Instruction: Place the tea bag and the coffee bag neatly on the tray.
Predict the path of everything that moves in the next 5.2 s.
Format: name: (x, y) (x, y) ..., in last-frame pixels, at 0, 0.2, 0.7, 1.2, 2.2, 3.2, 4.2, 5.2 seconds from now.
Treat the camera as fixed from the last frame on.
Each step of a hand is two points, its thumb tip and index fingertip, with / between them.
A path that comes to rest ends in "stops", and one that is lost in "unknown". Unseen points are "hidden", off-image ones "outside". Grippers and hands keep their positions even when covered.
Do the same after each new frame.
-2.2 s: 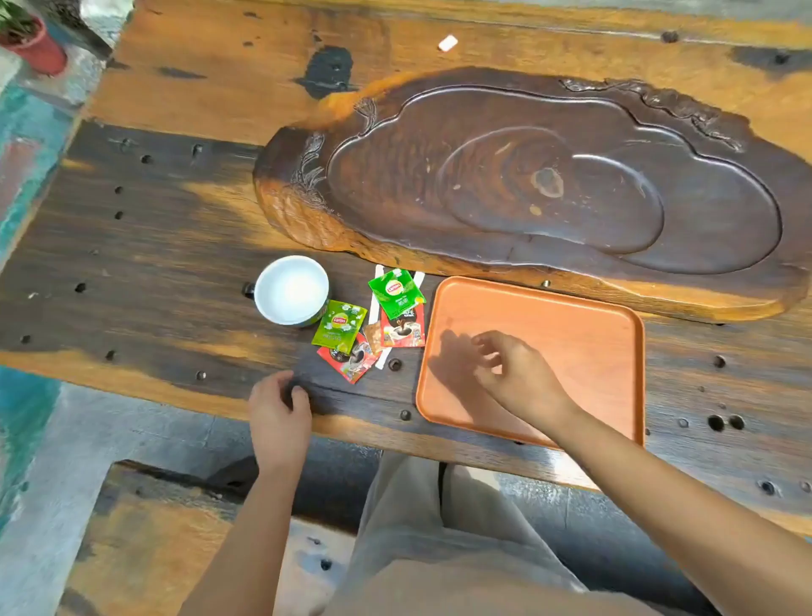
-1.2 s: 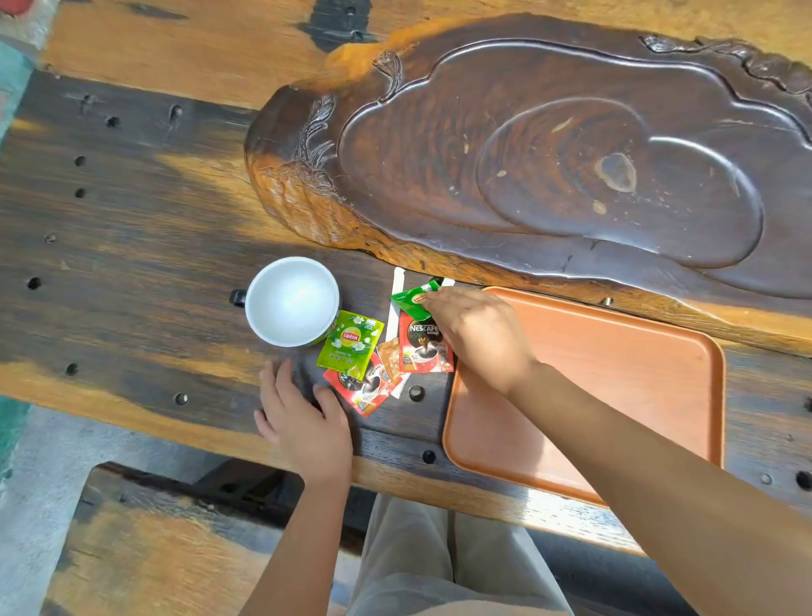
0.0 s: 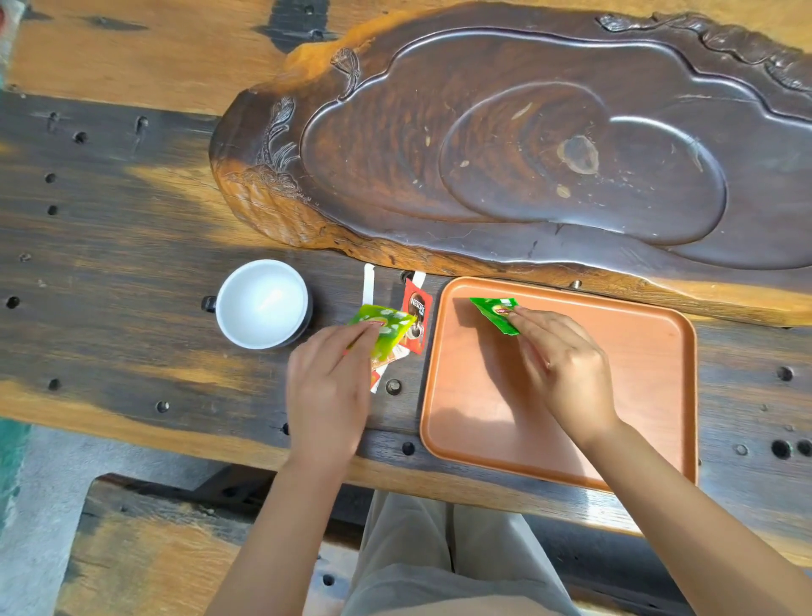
dark green Lipton tea bag: (497, 312) (527, 319) (547, 335) (543, 338) (544, 320) stops
light green Lipton tea bag: (383, 329) (432, 299) (476, 336) (470, 330) (482, 313) stops
red Nescafe coffee bag: (416, 315) (416, 315) (416, 315) (416, 315) (416, 315) (407, 314) (544, 385) (537, 394)
red Nescafe coffee bag: (340, 378) (340, 378) (340, 378) (340, 378) (340, 378) (319, 375) (461, 381) (471, 380)
left hand: (360, 346)/(371, 326) (408, 320)/(419, 298) (473, 361)/(484, 343) (484, 388)/(488, 353) (481, 350)/(480, 320) (336, 419)/(320, 384) (451, 408)/(457, 385) (475, 430)/(475, 400)
right hand: (526, 328)/(512, 313) (551, 338)/(539, 320) (559, 349)/(546, 343) (539, 375)/(534, 353) (537, 349)/(536, 321) (415, 353)/(417, 332) (579, 406)/(567, 403) (545, 418)/(541, 391)

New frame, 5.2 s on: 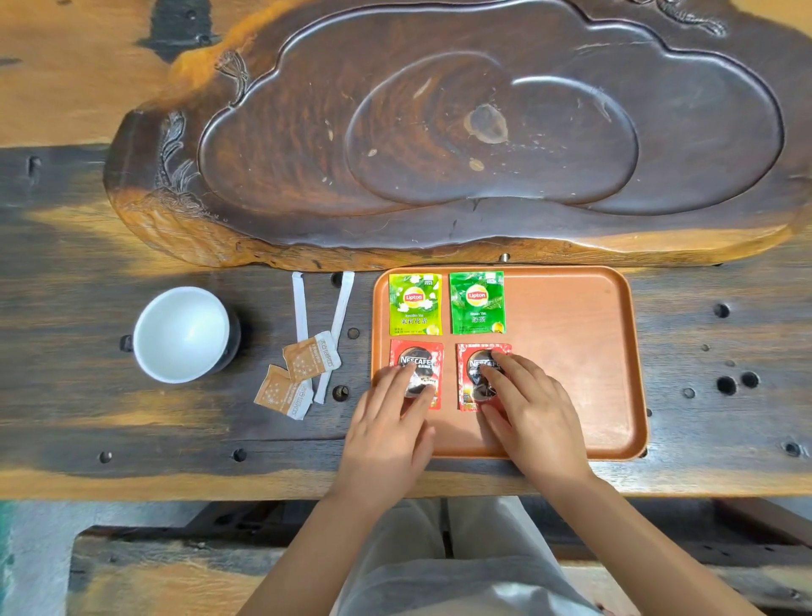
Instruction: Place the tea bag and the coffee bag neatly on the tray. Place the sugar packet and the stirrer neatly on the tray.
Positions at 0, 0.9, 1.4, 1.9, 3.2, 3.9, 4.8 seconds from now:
brown sugar packet: (311, 356) (311, 356) (306, 358) (301, 365) (482, 433) (482, 433) hidden
brown sugar packet: (283, 392) (283, 392) (290, 392) (281, 383) (416, 426) (416, 428) (412, 431)
white wrapped stirrer: (335, 333) (335, 333) (335, 333) (335, 333) (335, 333) (335, 333) (321, 341)
left hand: (425, 423)/(425, 391) (415, 418)/(408, 378) (303, 420)/(277, 378) (286, 404)/(286, 400) (433, 482)/(429, 441) (433, 484)/(431, 441) (300, 336)/(291, 340)
right hand: (491, 398)/(488, 370) (479, 381)/(477, 359) (353, 382)/(324, 354) (348, 370)/(330, 368) (494, 479)/(480, 438) (491, 485)/(476, 445) (324, 334)/(341, 327)

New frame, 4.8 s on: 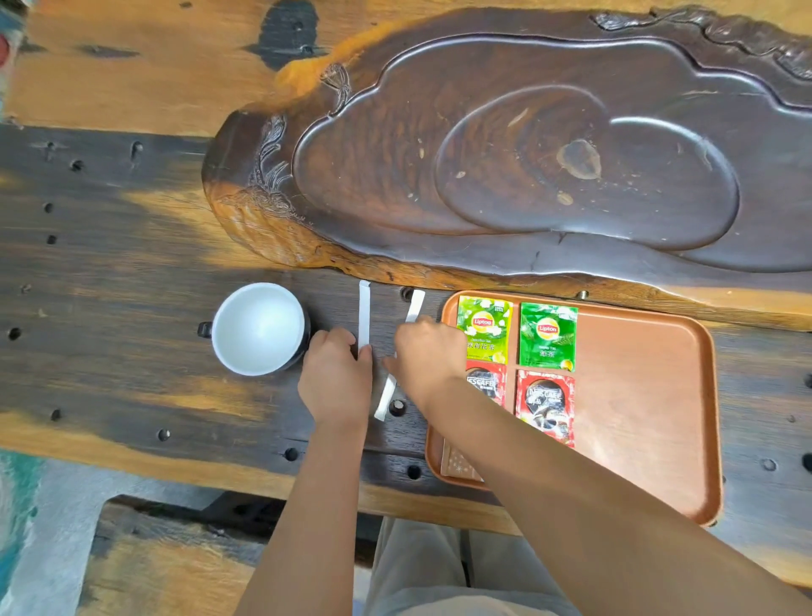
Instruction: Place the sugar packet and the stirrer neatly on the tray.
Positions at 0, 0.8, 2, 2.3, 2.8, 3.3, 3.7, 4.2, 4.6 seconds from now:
white wrapped stirrer: (364, 342) (369, 346) (612, 403) (624, 406) (612, 407) stops
white wrapped stirrer: (398, 356) (404, 346) (684, 405) (687, 407) (672, 405) (651, 407) (652, 408) (665, 411) (665, 411)
left hand: (363, 344)/(353, 348) (370, 351)/(358, 356) (607, 402)/(607, 415) (623, 397)/(620, 377) (600, 473)/(609, 383) (597, 474)/(597, 383) (599, 465)/(601, 380) (602, 424)/(606, 361) (412, 369)/(398, 349)
right hand: (388, 346)/(404, 341) (404, 347)/(408, 355) (677, 399)/(683, 400) (693, 405)/(696, 399) (672, 443)/(660, 385) (649, 445)/(645, 394) (654, 449)/(649, 397) (697, 426)/(698, 383) (698, 416)/(711, 394)

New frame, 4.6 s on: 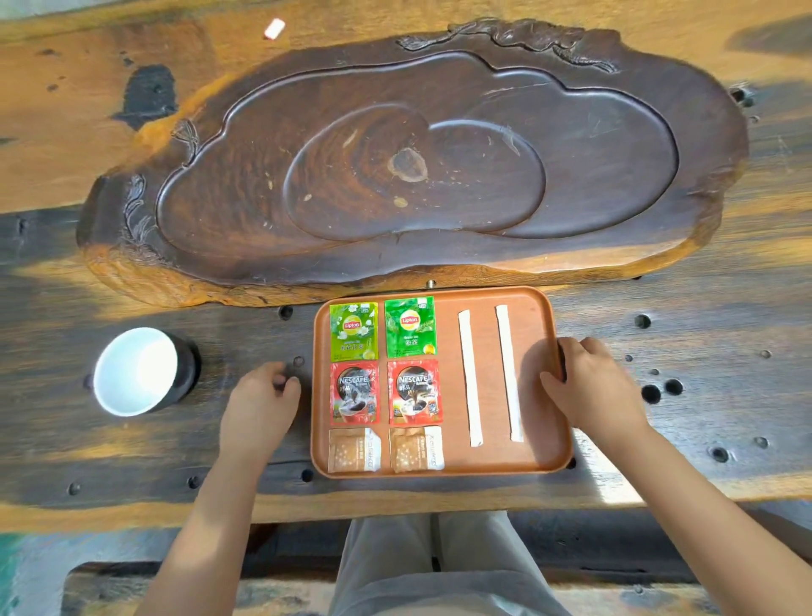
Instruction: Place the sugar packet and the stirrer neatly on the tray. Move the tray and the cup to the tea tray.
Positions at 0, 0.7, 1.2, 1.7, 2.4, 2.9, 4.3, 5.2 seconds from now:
orange plastic tray: (440, 381) (438, 386) (414, 269) (403, 142) (407, 156) stops
black cup with white interior: (140, 371) (140, 371) (140, 371) (140, 371) (140, 371) (140, 371) (140, 371) (172, 369)
left hand: (290, 379)/(282, 364) (300, 412)/(309, 391) (257, 295)/(269, 267) (263, 159)/(273, 141) (286, 176)/(295, 155) (286, 175)/(296, 158) (232, 233)/(241, 220) (115, 399)/(127, 385)
right hand: (547, 372)/(561, 350) (573, 385)/(557, 341) (565, 257)/(552, 212) (542, 131)/(529, 100) (540, 132)/(522, 115) (539, 131)/(523, 112) (425, 221)/(427, 212) (360, 360)/(362, 322)

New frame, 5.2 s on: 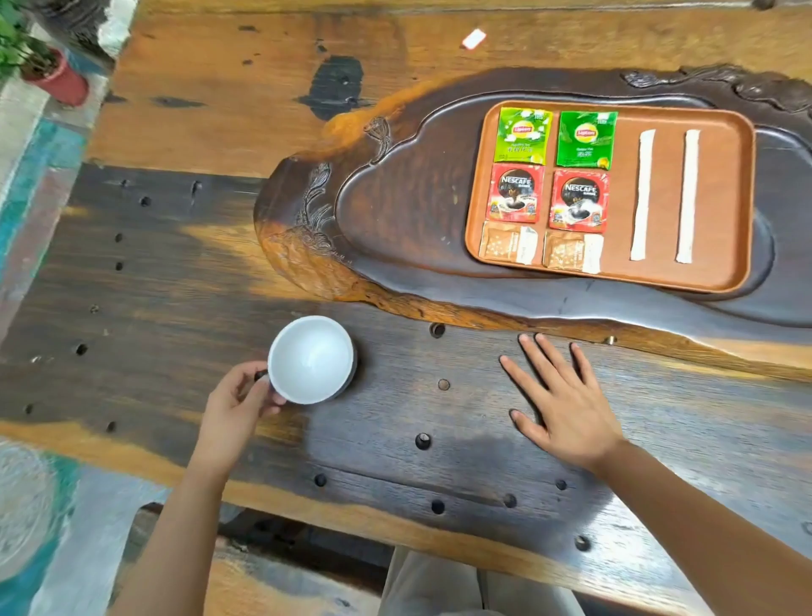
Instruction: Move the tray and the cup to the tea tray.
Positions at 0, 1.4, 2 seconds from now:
black cup with white interior: (312, 359) (429, 180) (430, 167)
left hand: (266, 380)/(277, 368) (374, 193)/(384, 196) (381, 170)/(392, 172)

